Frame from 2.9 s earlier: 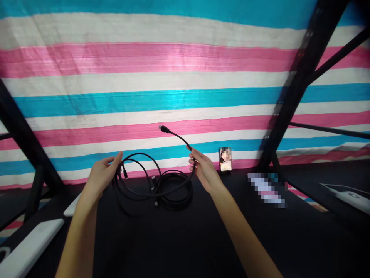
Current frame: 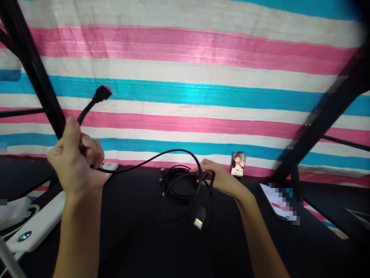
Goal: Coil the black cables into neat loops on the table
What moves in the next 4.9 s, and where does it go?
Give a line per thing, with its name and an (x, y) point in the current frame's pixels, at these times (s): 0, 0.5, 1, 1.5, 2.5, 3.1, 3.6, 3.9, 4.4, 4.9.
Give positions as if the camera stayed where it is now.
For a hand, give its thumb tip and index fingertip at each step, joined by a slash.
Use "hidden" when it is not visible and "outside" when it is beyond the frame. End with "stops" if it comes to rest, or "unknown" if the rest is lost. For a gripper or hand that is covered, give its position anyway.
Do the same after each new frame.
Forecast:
black HDMI cable: (176, 170) (176, 169) (179, 181) (185, 182) (183, 177) (181, 182) (187, 185) (192, 169) (198, 167) (196, 162)
left hand: (78, 119)/(89, 149) (95, 123)/(95, 144) (153, 140)/(148, 162) (181, 156)/(192, 162) (178, 162)/(177, 158) (184, 168)/(186, 166) (186, 164)/(182, 162) (183, 155)/(183, 162) (190, 160)/(189, 171) (193, 159)/(192, 162)
right hand: (196, 181)/(191, 173) (192, 171)/(193, 174) (180, 171)/(185, 180) (203, 165)/(200, 167) (212, 154)/(208, 160) (179, 172)/(189, 161) (190, 162)/(194, 169) (212, 148)/(212, 163) (228, 146)/(223, 164) (226, 146)/(219, 162)

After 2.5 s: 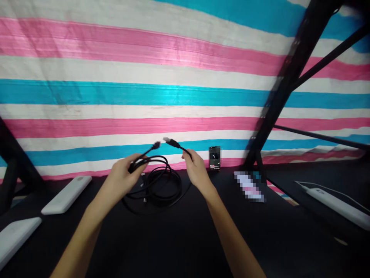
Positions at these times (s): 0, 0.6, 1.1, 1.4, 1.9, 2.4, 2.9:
black HDMI cable: (157, 179) (155, 184) (161, 187) (166, 169) (169, 167) (167, 162) (156, 162)
left hand: (151, 164)/(151, 161) (156, 170)/(159, 168) (158, 166)/(156, 164) (154, 157)/(155, 164) (158, 161)/(158, 173) (161, 160)/(162, 163) (128, 145)/(139, 156)
right hand: (184, 152)/(182, 158) (152, 175)/(162, 162) (163, 163)/(169, 169) (183, 146)/(186, 161) (195, 143)/(194, 160) (194, 143)/(190, 159) (179, 146)/(180, 162)

